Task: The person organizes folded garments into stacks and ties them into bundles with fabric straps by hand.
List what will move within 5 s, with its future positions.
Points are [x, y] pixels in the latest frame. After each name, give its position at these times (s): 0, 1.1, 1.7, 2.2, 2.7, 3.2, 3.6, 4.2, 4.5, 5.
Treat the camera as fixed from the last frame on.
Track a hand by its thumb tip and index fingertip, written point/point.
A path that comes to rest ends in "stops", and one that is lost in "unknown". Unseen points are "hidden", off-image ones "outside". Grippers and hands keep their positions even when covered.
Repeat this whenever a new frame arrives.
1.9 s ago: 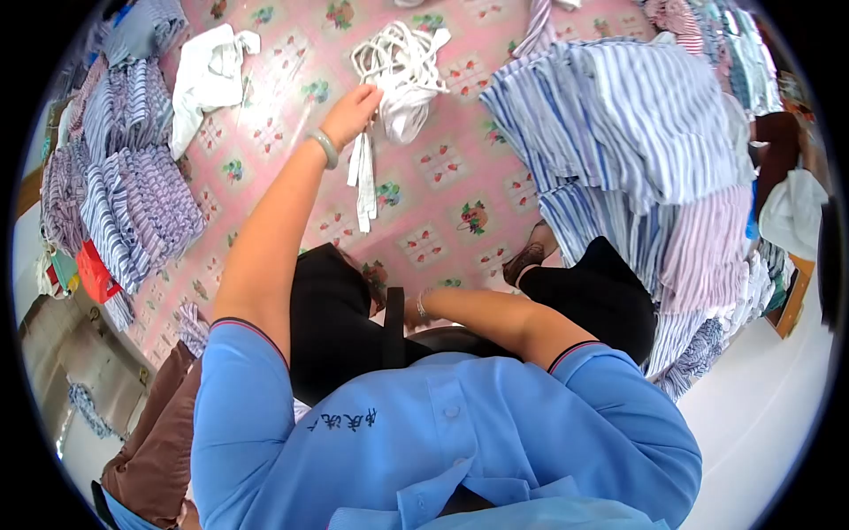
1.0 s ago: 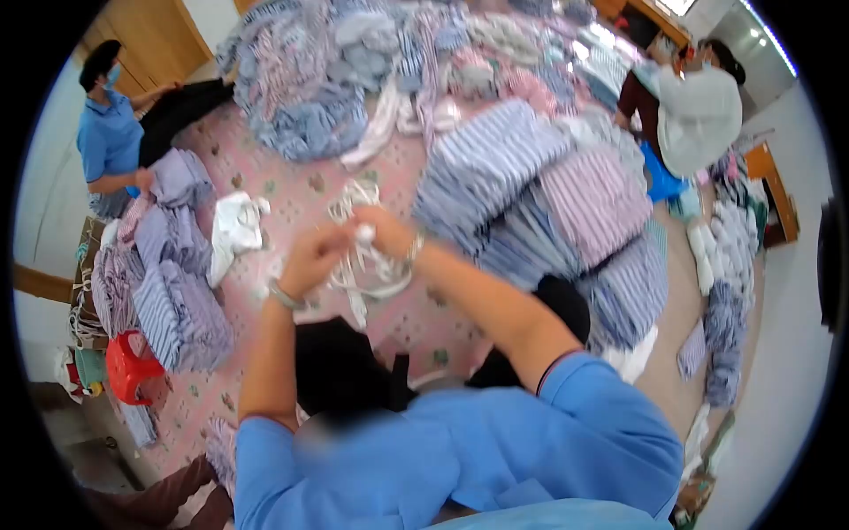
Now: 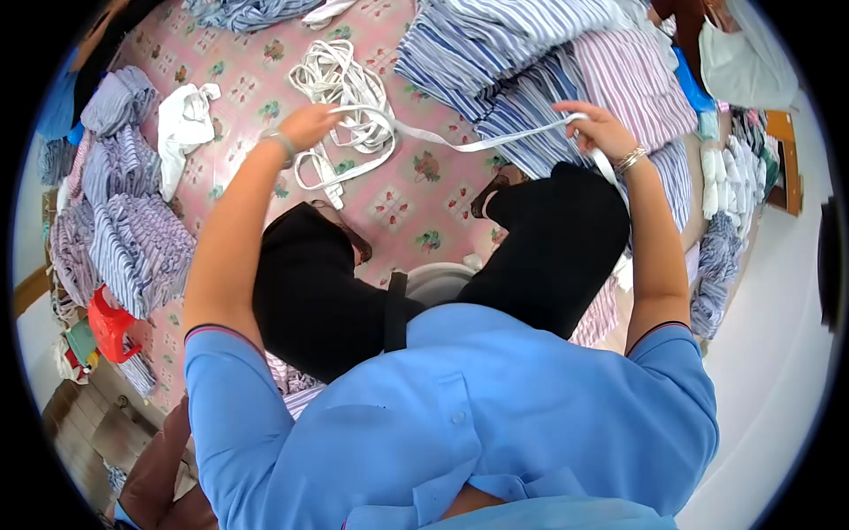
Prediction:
white fabric strap: [451, 144] [396, 163] [359, 169] stops
stack of pale blue striped shirts: [497, 29] [497, 29] [497, 29] [497, 29] [493, 19] [482, 34] [445, 51] [403, 38] [397, 38] [411, 30]
left hand: [337, 118]/[344, 116] [240, 144]/[239, 139] [293, 131]/[285, 112] [390, 33]/[386, 34] [417, 27]/[405, 30] [405, 65]/[410, 65] [408, 125]/[410, 128] [389, 71]/[378, 77] [430, 76]/[421, 69] [435, 69]/[427, 69]
right hand: [575, 120]/[558, 111] [525, 185]/[514, 179] [530, 137]/[525, 125] outside outside [474, 6]/outside [437, 43]/[421, 13] [389, 59]/[398, 22] [390, 59]/[393, 8] [410, 47]/outside

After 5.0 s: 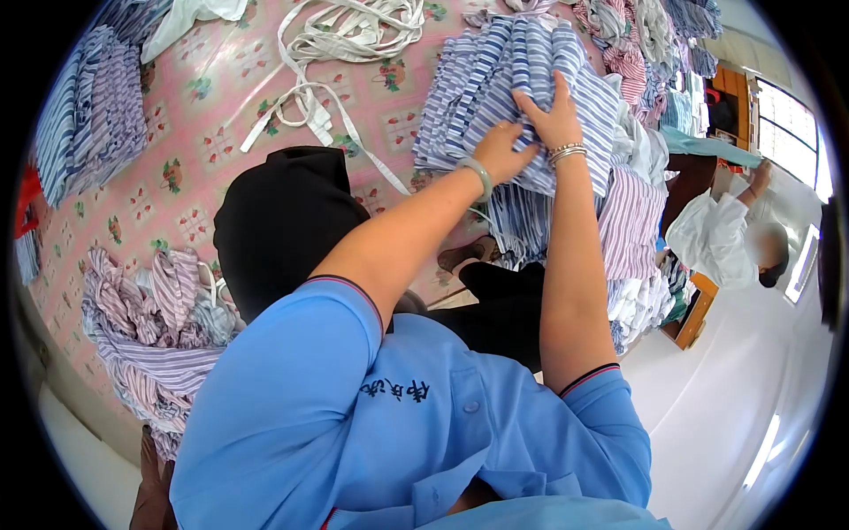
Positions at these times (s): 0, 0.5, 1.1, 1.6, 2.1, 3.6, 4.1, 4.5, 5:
stack of pale blue striped shirts: [544, 99] [549, 106] [547, 102] [580, 114] [555, 105] [456, 253] [460, 240] [453, 223] [476, 208]
stack of dark blue striped shirts: [444, 103] [444, 103] [444, 103] [444, 103] [444, 103] [444, 103] [444, 103] [527, 99] [537, 107]
left hand: [529, 141]/[516, 129] [509, 124]/[493, 109] [519, 126]/[491, 100] [527, 113]/[516, 87] [536, 110]/[516, 77] [446, 208]/[453, 206] [445, 192]/[449, 193] [429, 177]/[432, 178] [423, 171]/[426, 170]
right hand: [525, 105]/[561, 69] [551, 116]/[583, 85] [553, 117]/[585, 88] [630, 135]/[652, 113] [566, 110]/[579, 78] [531, 224]/[523, 206] [475, 160]/[475, 156] [467, 130]/[461, 131] [505, 249]/[505, 195]

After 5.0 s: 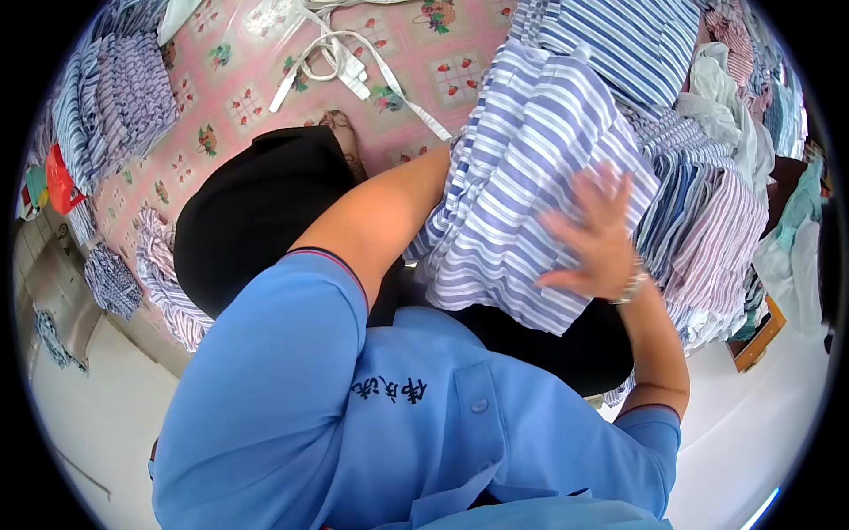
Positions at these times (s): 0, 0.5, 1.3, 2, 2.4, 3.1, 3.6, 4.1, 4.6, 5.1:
stack of pale blue striped shirts: [531, 192] [511, 161] [478, 114] stops
stack of dark blue striped shirts: [617, 42] [617, 42] outside outside outside outside outside [653, 3] [655, 210] [516, 168]
left hand: [474, 133]/[481, 130] [397, 94]/[395, 98] [571, 49]/[553, 36] [582, 28]/[572, 15] [585, 48]/[580, 43] [577, 8]/[569, 9] outside outside/[651, 13] [580, 109]/[608, 135] [438, 110]/[439, 117]

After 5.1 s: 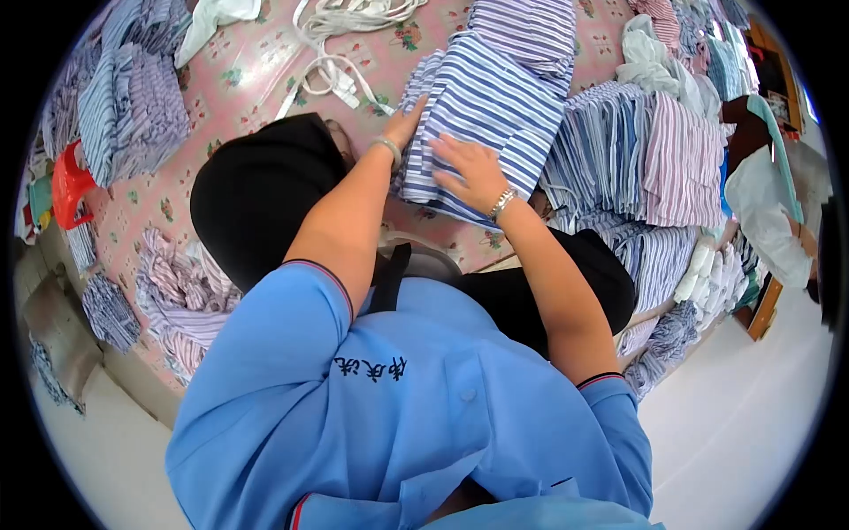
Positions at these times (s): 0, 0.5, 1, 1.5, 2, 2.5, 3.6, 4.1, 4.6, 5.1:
white fabric strap: [382, 107] [382, 107] [382, 107] [380, 106] [371, 104] [398, 150] [328, 110] [504, 121] [479, 137] [437, 135]
stack of dark blue striped shirts: [484, 130] [475, 137] [443, 155] stops
left hand: [416, 97]/[417, 113] [485, 166]/[491, 121] [371, 84]/[373, 98] [369, 103]/[372, 104] [312, 76]/[322, 77] [405, 191]/[407, 206] [243, 26]/[246, 24] [566, 148]/[555, 148] [563, 144]/[554, 144] [402, 154]/[400, 134]
right hand: [443, 175]/[438, 143] [467, 213]/[465, 186] [521, 163]/[510, 161] [540, 154]/[534, 160] [541, 147]/[528, 146] [539, 123]/[527, 126] [533, 120]/[523, 126] [510, 129]/[505, 132] [521, 138]/[507, 133] [507, 132]/[498, 138]

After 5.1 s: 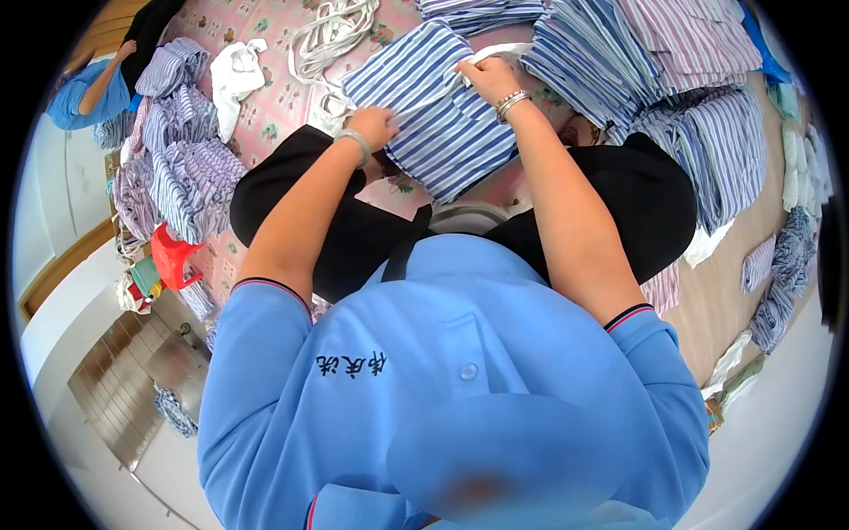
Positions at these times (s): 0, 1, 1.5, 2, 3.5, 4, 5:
white fabric strap: [424, 102] [459, 89] [463, 97] [440, 103] [463, 75] [469, 74] [453, 94]
left hand: [396, 131]/[387, 116] [480, 67]/[469, 68] [480, 54]/[478, 65] [456, 63]/[459, 81] [465, 67]/[458, 85] [466, 72]/[467, 79] [438, 97]/[436, 107]
right hand: [458, 66]/[462, 76] [468, 74]/[465, 74] [466, 85]/[463, 84] [462, 59]/[461, 67] [472, 78]/[471, 71] [477, 72]/[477, 54] [486, 55]/[484, 64]

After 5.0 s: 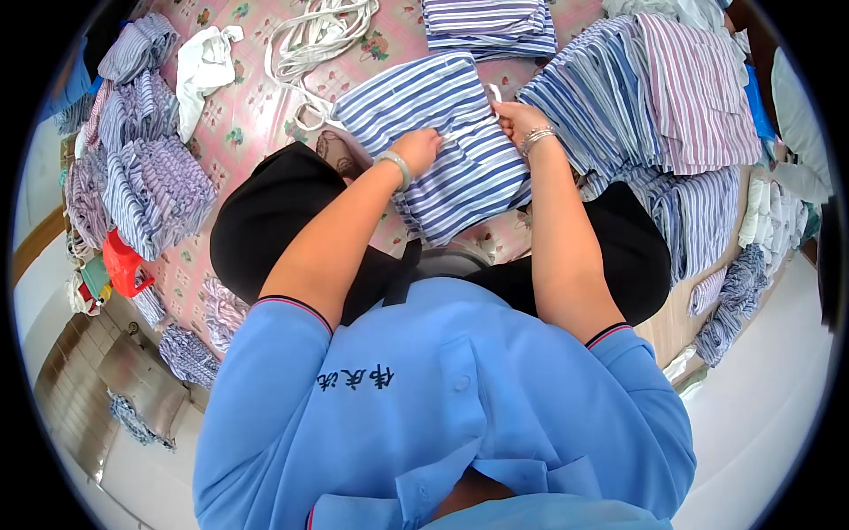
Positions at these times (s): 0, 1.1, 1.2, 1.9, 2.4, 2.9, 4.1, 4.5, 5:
white fabric strap: [454, 135] [504, 103] [503, 80] [462, 129] [495, 114] [481, 126] [448, 157] [466, 134] [476, 130]
stack of dark blue striped shirts: [435, 146] [437, 143] [434, 145] [421, 152] [442, 126] [436, 122] [440, 153] [441, 144] [438, 140]
left hand: [439, 137]/[433, 146] [505, 98]/[503, 119] [511, 103]/[507, 121] [450, 124]/[445, 148] [476, 110]/[469, 140] [502, 140]/[480, 152] [445, 174]/[439, 179] [459, 142]/[452, 154] [449, 132]/[469, 134]
right hand: [496, 98]/[492, 108] [516, 87]/[512, 89] [511, 87]/[509, 91] [492, 92]/[482, 98] [519, 62]/[509, 66] [495, 61]/[489, 63] [450, 113]/[447, 123] [476, 80]/[475, 86] [508, 85]/[502, 92]

